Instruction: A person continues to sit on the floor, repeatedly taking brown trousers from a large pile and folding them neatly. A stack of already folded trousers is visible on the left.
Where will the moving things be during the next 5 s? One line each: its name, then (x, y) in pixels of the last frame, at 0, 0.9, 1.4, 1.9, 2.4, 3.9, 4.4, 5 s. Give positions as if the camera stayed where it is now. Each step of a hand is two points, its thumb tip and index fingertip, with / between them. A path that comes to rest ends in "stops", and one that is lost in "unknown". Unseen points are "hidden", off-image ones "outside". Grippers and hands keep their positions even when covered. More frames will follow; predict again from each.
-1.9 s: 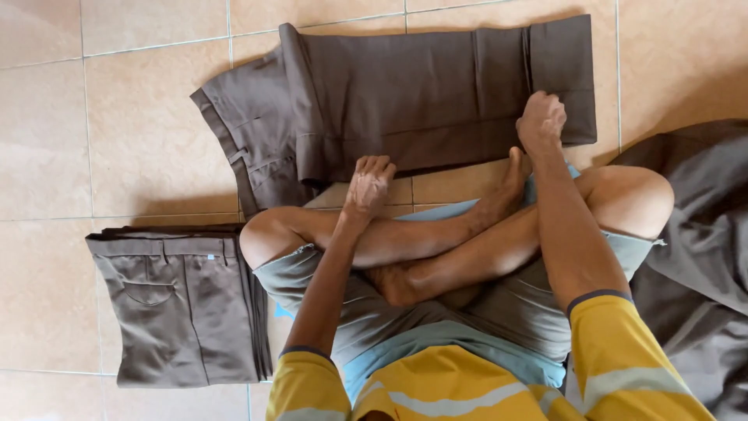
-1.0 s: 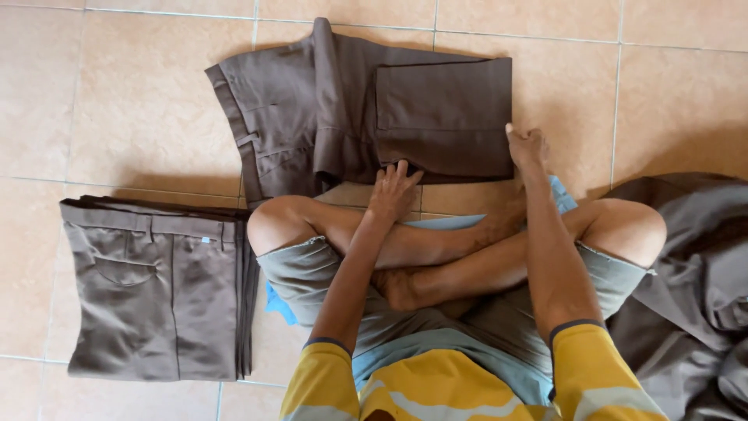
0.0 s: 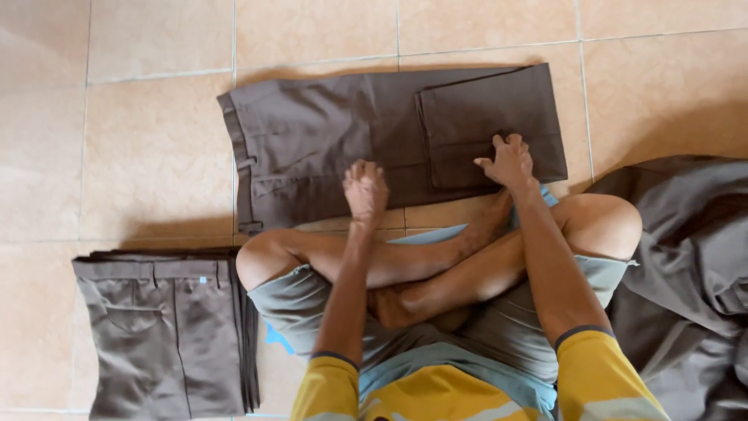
brown trousers: (392, 140) (361, 144) (374, 134) (373, 143) (382, 149) (364, 143) (366, 141) (378, 140)
left hand: (380, 170)/(376, 170) (347, 156)/(340, 157) (389, 175)/(382, 160) (381, 182)/(386, 170) (400, 192)/(402, 212) (288, 189)/(291, 194) (322, 182)/(288, 186) (348, 180)/(317, 172)
right hand: (478, 161)/(495, 140) (480, 137)/(498, 142) (526, 132)/(541, 131) (519, 137)/(540, 135) (516, 80)/(521, 72) (446, 150)/(459, 148) (409, 164)/(417, 140) (339, 146)/(358, 163)

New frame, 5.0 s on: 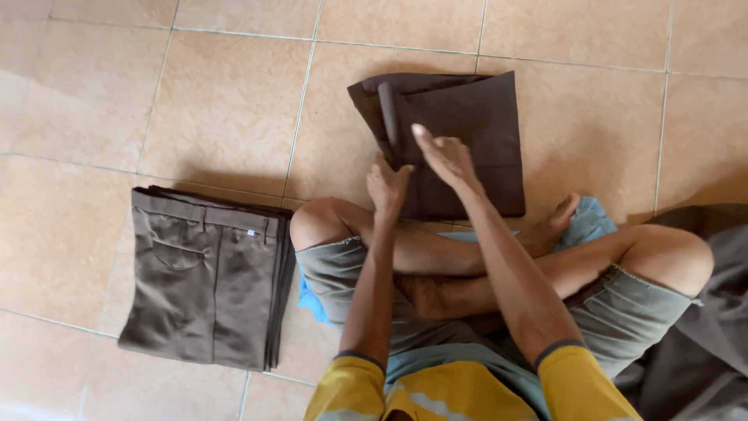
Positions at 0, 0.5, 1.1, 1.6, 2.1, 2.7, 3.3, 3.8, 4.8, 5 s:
brown trousers: (450, 134) (458, 133) (446, 131) (454, 124) (466, 123) (471, 122) (475, 126) (440, 121) (445, 135) (444, 135)
left hand: (411, 168)/(381, 155) (485, 266)/(484, 252) (423, 213)/(422, 215) (384, 171)/(368, 164) (432, 183)/(416, 178) (375, 127)/(366, 140) (380, 125)/(369, 133) (376, 155)/(344, 130) (427, 200)/(387, 148) (421, 198)/(387, 147)
right hand: (414, 133)/(423, 154) (412, 125)/(417, 119) (503, 159)/(526, 150) (513, 171)/(524, 170) (512, 159)/(516, 136) (454, 222)/(448, 210) (464, 223)/(464, 225) (474, 209)/(474, 216) (515, 181)/(519, 176) (512, 185)/(520, 172)

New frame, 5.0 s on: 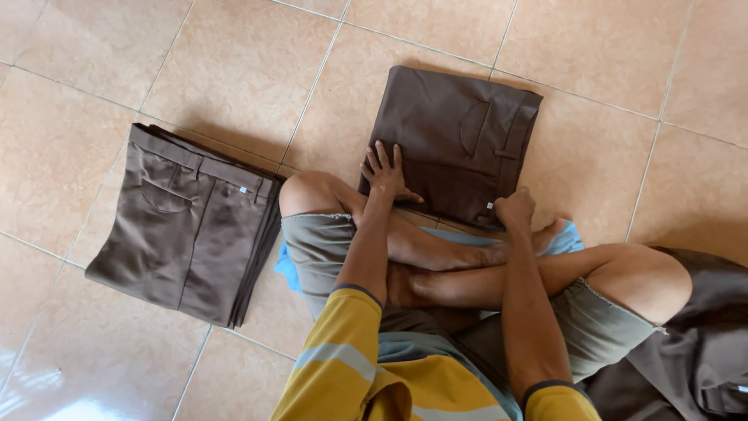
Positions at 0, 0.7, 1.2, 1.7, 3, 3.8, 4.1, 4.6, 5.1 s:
left hand: (419, 200)/(396, 145) (417, 156)/(397, 143) (414, 104)/(394, 79) (415, 129)/(397, 95) (434, 181)/(404, 135) (426, 163)/(404, 133) (389, 160)/(376, 150) (419, 160)/(404, 133) (407, 156)/(400, 136)
right hand: (506, 205)/(516, 194) (456, 189)/(490, 168) (459, 188)/(491, 170) (461, 190)/(494, 167) (472, 178)/(505, 163) (496, 176)/(527, 167) (495, 180)/(531, 177) (475, 174)/(506, 160) (496, 172)/(529, 161)

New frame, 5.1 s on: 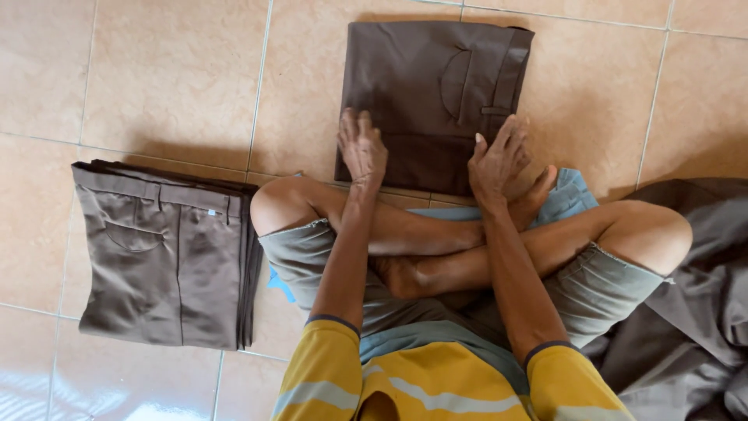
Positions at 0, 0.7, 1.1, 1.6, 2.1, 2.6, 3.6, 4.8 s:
brown trousers: (432, 105) (432, 105) (432, 105) (432, 105) (432, 105) (432, 105) (436, 104) (107, 295)
left hand: (378, 132)/(366, 112) (376, 130)/(347, 109) (383, 135)/(366, 113) (385, 136)/(367, 113) (383, 136)/(365, 111) (385, 133)/(344, 107) (367, 125)/(344, 116) (156, 345)/(164, 356)
right hand: (480, 133)/(515, 114) (470, 130)/(502, 108) (469, 134)/(504, 113) (480, 137)/(516, 118) (475, 134)/(519, 124) (468, 132)/(522, 120) (482, 128)/(513, 124) (175, 214)/(180, 197)

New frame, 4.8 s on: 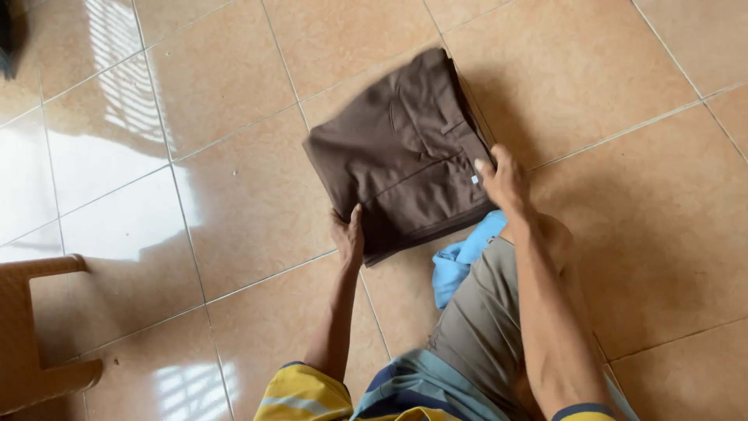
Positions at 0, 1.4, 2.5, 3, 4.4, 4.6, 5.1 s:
brown trousers: (400, 152) (405, 186) stops
brown trousers: hidden hidden outside outside outside outside (679, 375)
left hand: (359, 203)/(348, 212) (449, 208)/(422, 175) outside outside outside (613, 238)/(593, 200) outside
right hand: (482, 156)/(494, 149) (573, 163)/(603, 137) outside outside outside outside outside

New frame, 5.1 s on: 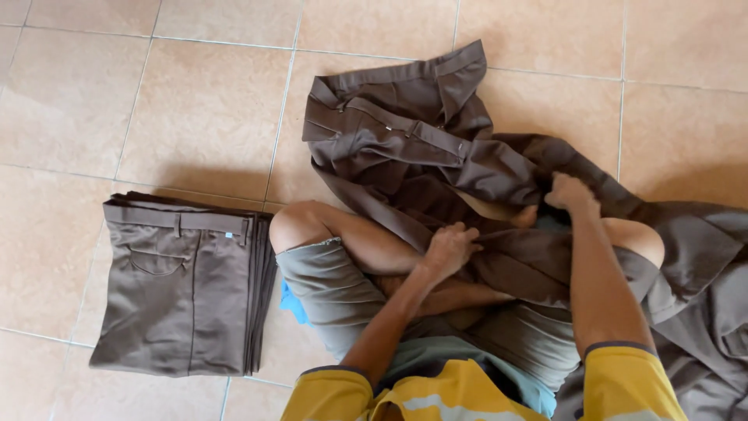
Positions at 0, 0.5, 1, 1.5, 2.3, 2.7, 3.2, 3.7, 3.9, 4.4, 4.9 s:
brown trousers: (438, 175) (419, 124) (378, 143) (426, 152) (409, 163) (411, 164) (419, 161) (418, 162) (420, 161) (435, 156) (417, 164)
left hand: (480, 244)/(473, 235) (246, 160)/(246, 154) (406, 161)/(380, 137) (411, 196)/(400, 165) (450, 211)/(446, 190) (441, 213)/(431, 185) (439, 212)/(434, 199) (433, 217)/(436, 198) (434, 215)/(439, 195) (484, 194)/(476, 155) (342, 168)/(344, 169)
right hand: (546, 195)/(562, 166) (572, 130)/(586, 117) (443, 236)/(440, 222) (464, 181)/(484, 165) (465, 168)/(480, 156) (494, 187)/(500, 181) (518, 184)/(522, 175) (514, 168)/(513, 180) (500, 182)/(501, 175) (484, 186)/(476, 169) (485, 197)/(493, 165)

